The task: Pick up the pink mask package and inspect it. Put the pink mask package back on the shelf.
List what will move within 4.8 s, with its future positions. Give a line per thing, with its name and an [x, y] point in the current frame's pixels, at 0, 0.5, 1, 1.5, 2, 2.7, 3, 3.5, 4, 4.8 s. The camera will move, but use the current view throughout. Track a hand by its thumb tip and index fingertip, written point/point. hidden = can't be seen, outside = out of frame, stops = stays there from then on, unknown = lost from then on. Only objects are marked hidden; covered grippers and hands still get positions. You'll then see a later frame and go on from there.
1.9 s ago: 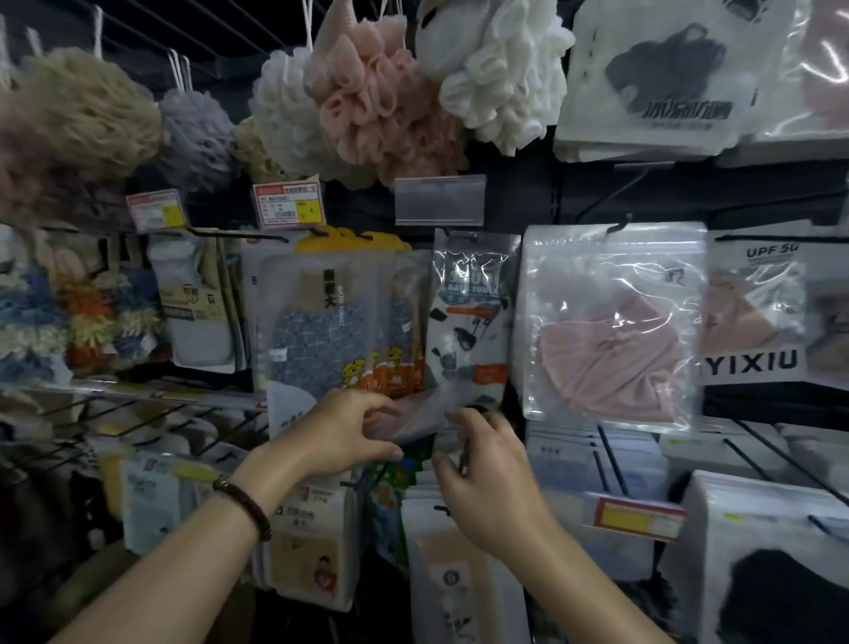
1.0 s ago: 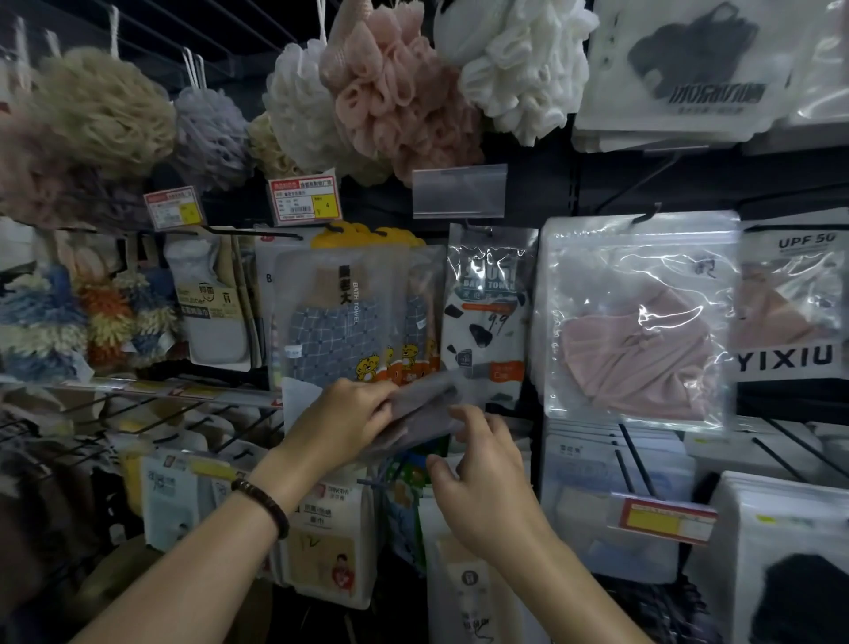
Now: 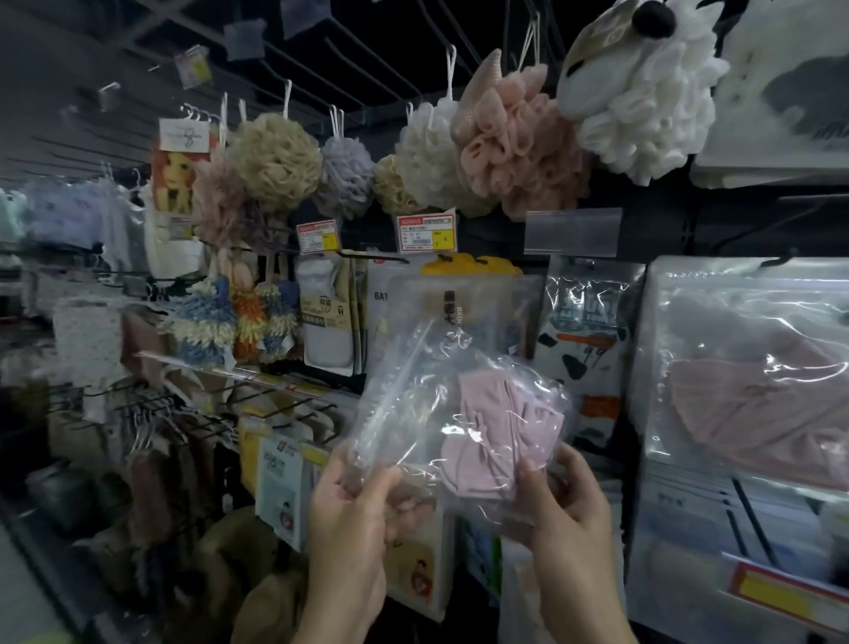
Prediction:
pink mask in clear package: [462, 425] [462, 444] [479, 446] [486, 455] [503, 436] [677, 400] [759, 393] [789, 375] [775, 384] [767, 377]
left hand: [398, 469]/[381, 433] [402, 475]/[394, 424] [384, 448]/[407, 444] [392, 459]/[417, 454] [393, 423]/[416, 445] [621, 311]/[629, 341] [738, 271]/[723, 294] [763, 229]/[760, 248] [745, 255]/[724, 271] [551, 493]/[532, 436]
right hand: [521, 463]/[520, 448] [546, 461]/[534, 438] [543, 479]/[560, 436] [566, 478]/[581, 435] [561, 476]/[617, 418] [719, 316]/[750, 255] [830, 302]/outside outside [804, 327]/[819, 272] [547, 486]/[546, 458]

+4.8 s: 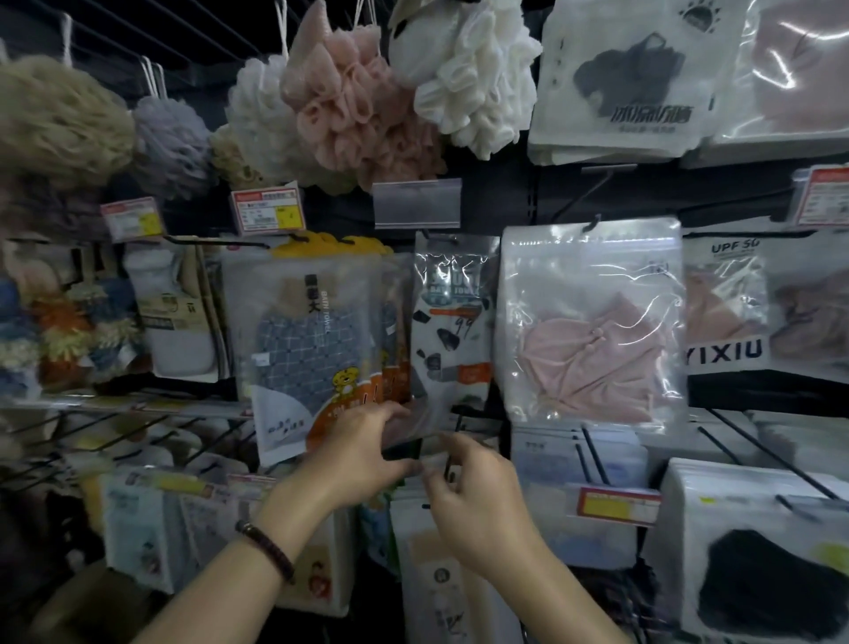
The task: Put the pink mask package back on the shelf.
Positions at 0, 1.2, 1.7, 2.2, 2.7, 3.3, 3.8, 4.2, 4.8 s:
gray mask in clear package: [424, 420] [352, 430] [357, 445] [346, 435] [383, 407] [578, 325] [588, 326] [580, 332] [575, 328]
left hand: [432, 465]/[413, 413] [261, 464]/[239, 440] [235, 458]/[256, 460] [219, 437]/[246, 443] [319, 339]/[345, 347] [560, 250]/[562, 202] [573, 249]/[579, 207] [563, 266]/[555, 221] [580, 360]/[566, 281]
right hand: [425, 459]/[424, 432] [412, 448]/[420, 419] [416, 443]/[423, 417] [390, 453]/[446, 394] [420, 371]/[412, 301] [645, 277]/[662, 203] [656, 268]/[672, 200] [645, 280]/[659, 211] [604, 368]/[630, 294]

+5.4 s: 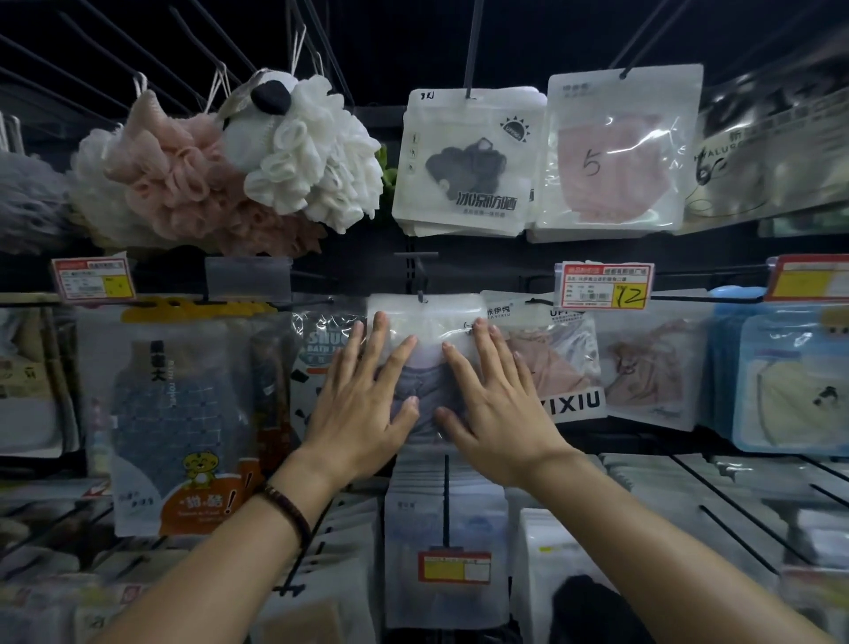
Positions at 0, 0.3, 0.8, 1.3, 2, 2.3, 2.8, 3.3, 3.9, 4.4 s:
stack of white packages with black masks: [573, 584] [573, 584] [573, 584] [608, 600] [571, 541] [570, 535] [559, 540] stops
left hand: [415, 394]/[408, 330] [422, 406]/[418, 340] outside outside/[573, 599] [549, 614]/[544, 527] [572, 626]/[555, 542] outside outside outside outside/[845, 540]
right hand: [438, 403]/[453, 335] [460, 406]/[462, 338] [693, 607]/[687, 558] outside/[656, 587] [624, 606]/[614, 530] [635, 609]/[622, 524] outside outside outside outside

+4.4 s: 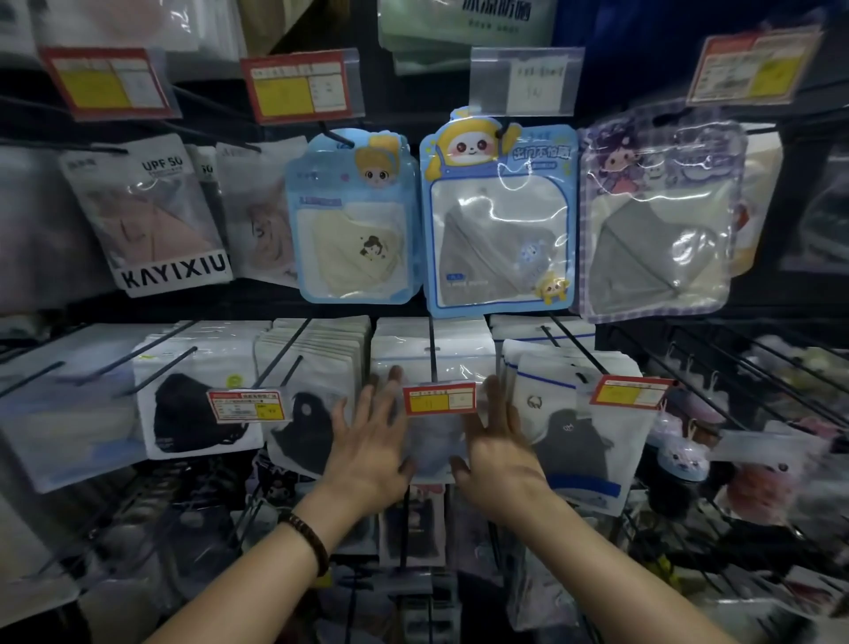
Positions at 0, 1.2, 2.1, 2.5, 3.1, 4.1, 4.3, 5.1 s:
stack of white packages with gray masks: [432, 405] [452, 421] stops
stack of blue-striped mask packages: [577, 428] [565, 422] [543, 392] [560, 401] stops
purple checkered mask package: [659, 215] [659, 215] [659, 215] [659, 215] [657, 224] [600, 212] [614, 209] [630, 207]
left hand: [413, 455]/[411, 379] [543, 479]/[562, 404] [535, 427]/[538, 366] [560, 497]/[560, 435] [656, 326]/[641, 267] [597, 272]/[600, 203] [584, 287]/[590, 219] [463, 280]/[474, 219]
right hand: [452, 453]/[462, 377] [590, 480]/[601, 405] [558, 429]/[563, 361] [592, 467]/[577, 412] [732, 311]/[715, 255] [635, 268]/[635, 209] [637, 269]/[635, 204] [532, 275]/[529, 213]

